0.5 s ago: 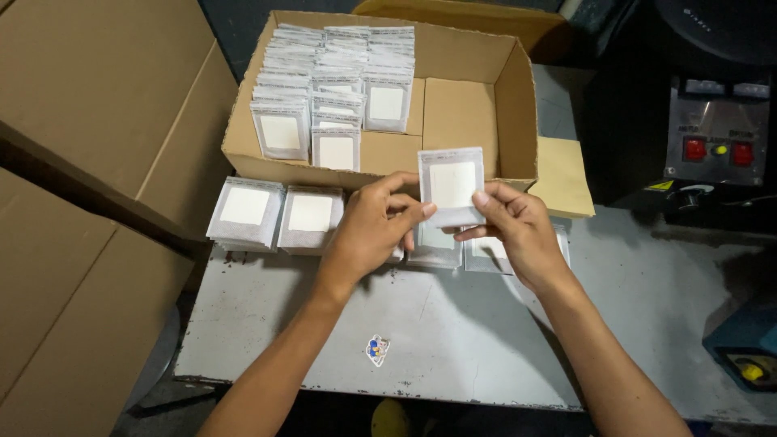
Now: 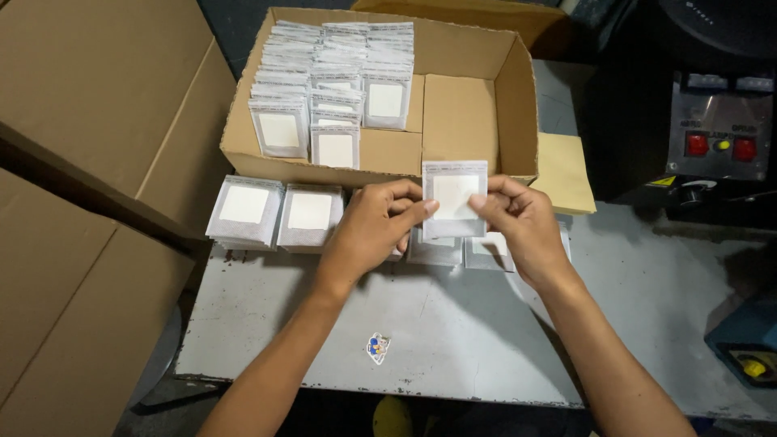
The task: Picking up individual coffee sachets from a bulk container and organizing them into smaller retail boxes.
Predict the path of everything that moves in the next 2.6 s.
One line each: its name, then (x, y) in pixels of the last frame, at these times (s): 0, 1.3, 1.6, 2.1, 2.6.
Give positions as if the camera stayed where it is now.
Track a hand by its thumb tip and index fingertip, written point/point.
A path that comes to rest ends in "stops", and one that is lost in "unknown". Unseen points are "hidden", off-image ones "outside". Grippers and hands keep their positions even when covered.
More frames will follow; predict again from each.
small bunch of white coffee sachets: (455, 198) (442, 230) (438, 211) (450, 213) (445, 194)
left hand: (431, 207)/(430, 208) (422, 194)/(428, 214) (412, 176)/(419, 204) (429, 194)/(426, 223) (441, 217)/(428, 178)
right hand: (469, 197)/(467, 192) (471, 198)/(461, 208) (454, 214)/(453, 208) (481, 190)/(475, 191) (466, 205)/(467, 184)

